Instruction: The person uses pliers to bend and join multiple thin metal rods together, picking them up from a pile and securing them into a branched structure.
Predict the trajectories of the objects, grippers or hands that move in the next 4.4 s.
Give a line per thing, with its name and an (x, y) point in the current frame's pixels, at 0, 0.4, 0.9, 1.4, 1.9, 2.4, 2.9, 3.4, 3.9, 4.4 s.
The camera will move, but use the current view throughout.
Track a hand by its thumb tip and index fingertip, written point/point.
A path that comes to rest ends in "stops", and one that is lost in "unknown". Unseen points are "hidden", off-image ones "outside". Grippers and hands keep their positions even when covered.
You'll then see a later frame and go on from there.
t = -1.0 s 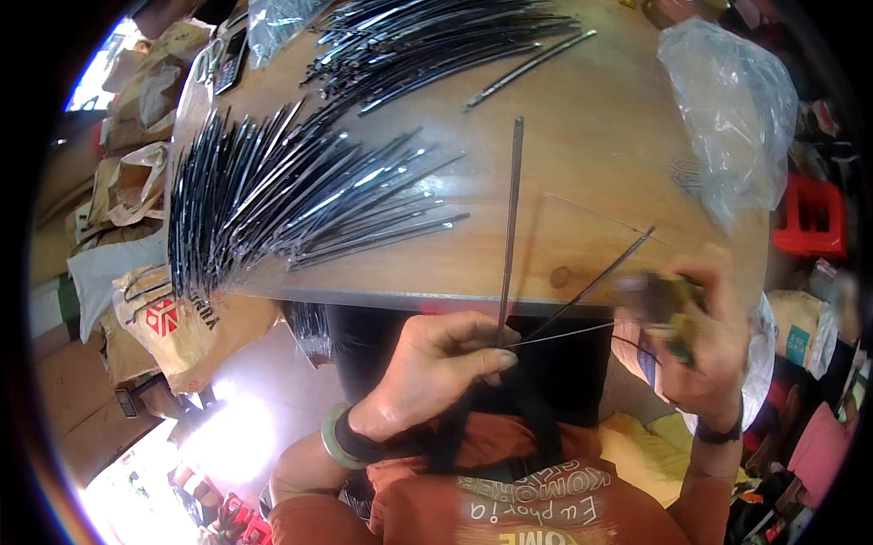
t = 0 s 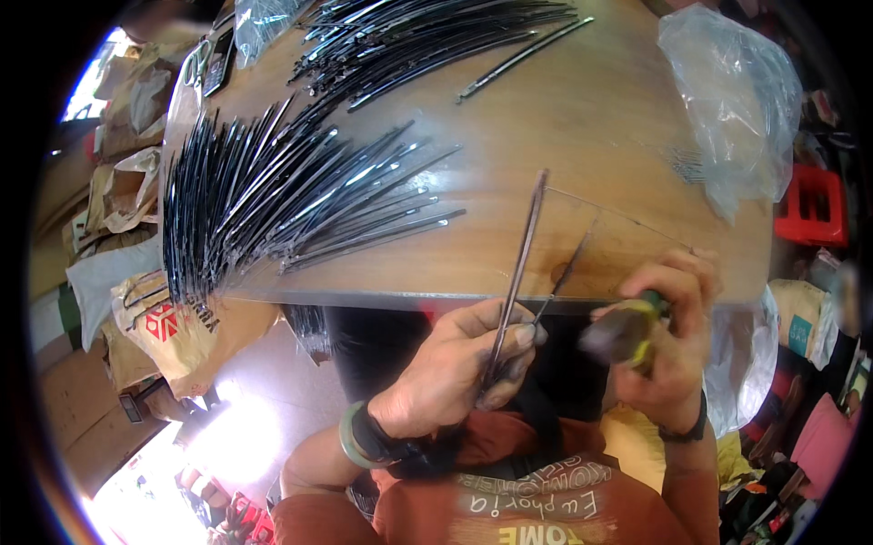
yellow-green handled pliers: (628, 330) (601, 348) (561, 309) (657, 263) (703, 255) (699, 240) (684, 268) (763, 294) (735, 302) (557, 298)
hinged dark metal rod assembly: (522, 300) (544, 335) (441, 295) (403, 242) stops
hinged dark metal rod assembly: (524, 56) (524, 56) (524, 56) (524, 56) (524, 56) (514, 59) (543, 371) (472, 244) (490, 271) (538, 284)
thin silver wire: (618, 214) (618, 214) (618, 214) (599, 248) (578, 284) (590, 302) (601, 320) (610, 336) (587, 329) (542, 347)
left hand: (527, 321)/(537, 332) (520, 338)/(527, 326) (408, 297)/(413, 291) (539, 332)/(543, 295) (588, 292)/(596, 273) (450, 78)/(438, 70) (364, 312)/(379, 289) (491, 355)/(504, 312) (487, 342)/(483, 330) (503, 377)/(506, 364)
right hand: (618, 325)/(615, 308) (588, 386)/(586, 347) (584, 350)/(588, 310) (658, 296)/(670, 269) (650, 294)/(659, 282) (693, 288)/(683, 281) (661, 341)/(653, 318) (710, 320)/(716, 302) (693, 317)/(699, 306) (607, 323)/(601, 298)

